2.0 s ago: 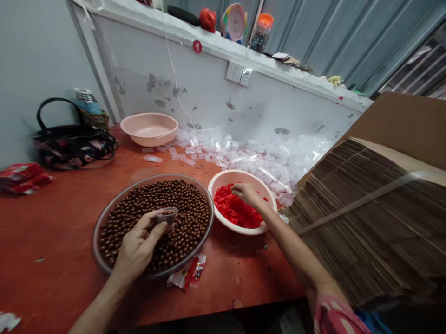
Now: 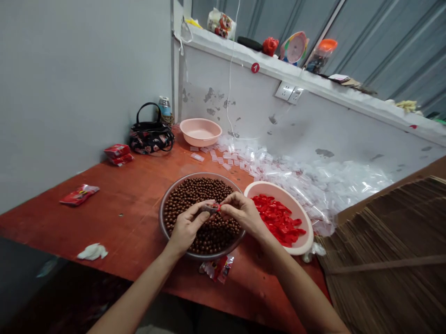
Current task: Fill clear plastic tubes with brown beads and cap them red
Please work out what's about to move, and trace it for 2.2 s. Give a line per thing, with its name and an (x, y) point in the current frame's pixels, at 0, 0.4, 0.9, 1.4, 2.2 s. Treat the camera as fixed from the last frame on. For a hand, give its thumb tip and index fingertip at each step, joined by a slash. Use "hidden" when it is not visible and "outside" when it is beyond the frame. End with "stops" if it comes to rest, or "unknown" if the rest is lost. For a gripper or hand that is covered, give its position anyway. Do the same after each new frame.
right hand: (224, 207)/(226, 207) (225, 212)/(219, 209) (224, 214)/(222, 204) (221, 217)/(219, 218) (221, 213)/(214, 208)

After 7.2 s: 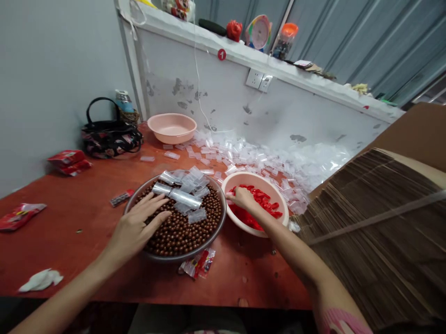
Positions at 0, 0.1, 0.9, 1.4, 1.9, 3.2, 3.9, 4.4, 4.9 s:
red snack packet: (199, 264) (199, 264) (199, 264) (199, 264) (199, 264) (208, 258) (92, 257) (31, 233) (31, 234)
left hand: (168, 215)/(169, 199) (170, 215)/(170, 200) (200, 209)/(202, 210) (156, 215)/(160, 206) (154, 216)/(159, 207) (205, 265)/(203, 253) (80, 275)/(93, 257) (36, 239)/(32, 242) unknown
right hand: (229, 196)/(234, 198) (228, 198)/(233, 198) (204, 225)/(203, 205) (204, 218)/(197, 213) (191, 230)/(181, 219) (195, 220)/(193, 207) (192, 221)/(191, 208) (190, 220)/(192, 210) (193, 221)/(192, 223)

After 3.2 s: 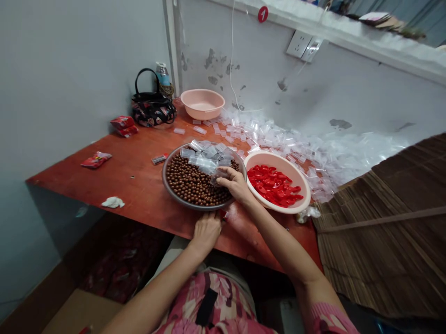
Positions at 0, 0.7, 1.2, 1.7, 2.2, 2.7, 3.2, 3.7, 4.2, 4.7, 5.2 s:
red snack packet: (224, 217) (145, 193) (106, 173) (104, 174) stops
clear plastic tube: (217, 179) (216, 180) (215, 179) (219, 175) (215, 177) (219, 177) (215, 175) (225, 188) (238, 191) (230, 195) (230, 193)
red plastic cap: hidden hidden hidden hidden hidden hidden hidden hidden (247, 186) (236, 192) (239, 186)
left hand: (222, 222)/(221, 213) (136, 202)/(143, 194) (108, 175)/(106, 178) unknown
right hand: (218, 181)/(217, 170) (216, 181)/(215, 172) (214, 180)/(216, 173) (216, 184)/(214, 186) (218, 181)/(216, 172) (230, 177)/(223, 175) (278, 173)/(273, 172) (265, 184)/(262, 181) (254, 190)/(247, 181) (242, 196)/(236, 188) (257, 189)/(250, 176)

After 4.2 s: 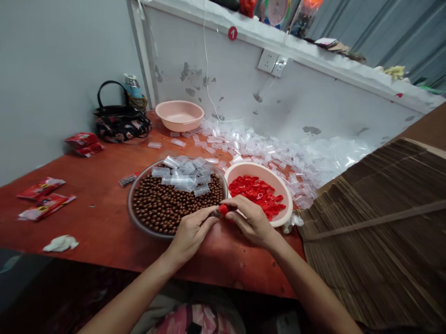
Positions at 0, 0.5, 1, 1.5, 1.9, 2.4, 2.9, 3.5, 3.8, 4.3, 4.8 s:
clear plastic tube: (217, 212) (208, 218) (206, 218) (206, 226) (189, 217) (126, 198) (156, 220) (133, 193) (118, 182) hidden hidden
red plastic cap: (224, 210) (213, 216) (215, 210) (213, 222) (195, 213) (134, 188) (159, 216) (137, 184) (122, 175) hidden hidden
left hand: (215, 219)/(221, 208) (207, 222)/(214, 213) (203, 216)/(209, 207) (206, 227)/(214, 217) (188, 221)/(196, 210) (122, 199)/(128, 189) (157, 220)/(166, 207) (133, 196)/(139, 186) (117, 185)/(120, 177) (149, 198)/(153, 184) (163, 202)/(168, 193)
right hand: (231, 214)/(223, 204) (220, 220)/(213, 212) (233, 214)/(227, 198) (218, 217)/(205, 216) (196, 209)/(188, 211) (192, 189)/(201, 185) (156, 214)/(145, 214) (198, 192)/(204, 186) (203, 191)/(213, 189) (192, 194)/(192, 188) (198, 200)/(196, 201)

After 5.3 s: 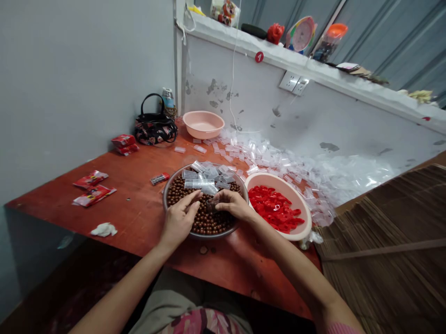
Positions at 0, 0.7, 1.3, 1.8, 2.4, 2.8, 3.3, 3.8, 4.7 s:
clear plastic tube: (215, 202) (219, 205) (217, 200) (216, 200) (216, 201) (214, 201) (229, 203) (226, 205) (216, 214)
red plastic cap: hidden hidden hidden hidden hidden hidden (261, 195) (233, 202) (222, 211)
left hand: (199, 202)/(201, 191) (222, 203)/(221, 194) (222, 204)/(222, 195) (220, 204)/(221, 195) (221, 205)/(219, 196) (221, 205)/(218, 196) (232, 205)/(234, 197) (226, 207)/(230, 201) (216, 213)/(223, 206)
right hand: (217, 206)/(216, 199) (242, 199)/(237, 193) (228, 208)/(227, 209) (230, 194)/(226, 193) (268, 191)/(265, 191) (266, 193)/(264, 193) (263, 196)/(262, 197) (238, 206)/(233, 202) (223, 214)/(226, 213)

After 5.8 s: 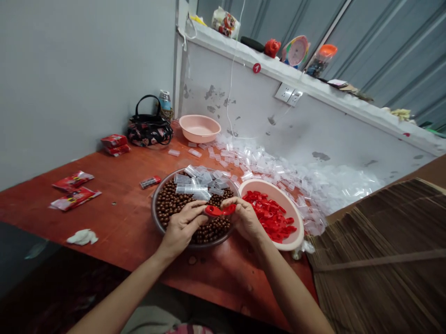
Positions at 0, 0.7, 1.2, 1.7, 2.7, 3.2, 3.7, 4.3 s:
clear plastic tube: (211, 218) (206, 219) (151, 186) (147, 190) stops
red plastic cap: (218, 211) (211, 214) (155, 178) (157, 184) (157, 184) hidden hidden hidden
clear plastic tube: hidden hidden (215, 190) (217, 196) (209, 207) (212, 211) (206, 207) (203, 209)
left hand: (206, 215)/(210, 207) (205, 216)/(212, 207) (150, 188)/(147, 178) (192, 200)/(195, 188) (197, 210)/(198, 197) (206, 210)/(210, 203) (206, 208)/(204, 201) (204, 207)/(203, 199)
right hand: (234, 207)/(224, 206) (209, 208)/(203, 210) (218, 195)/(218, 189) (219, 200)/(219, 197) (212, 212)/(212, 204) (223, 211)/(213, 204) (233, 212)/(230, 204) (256, 194)/(254, 193)

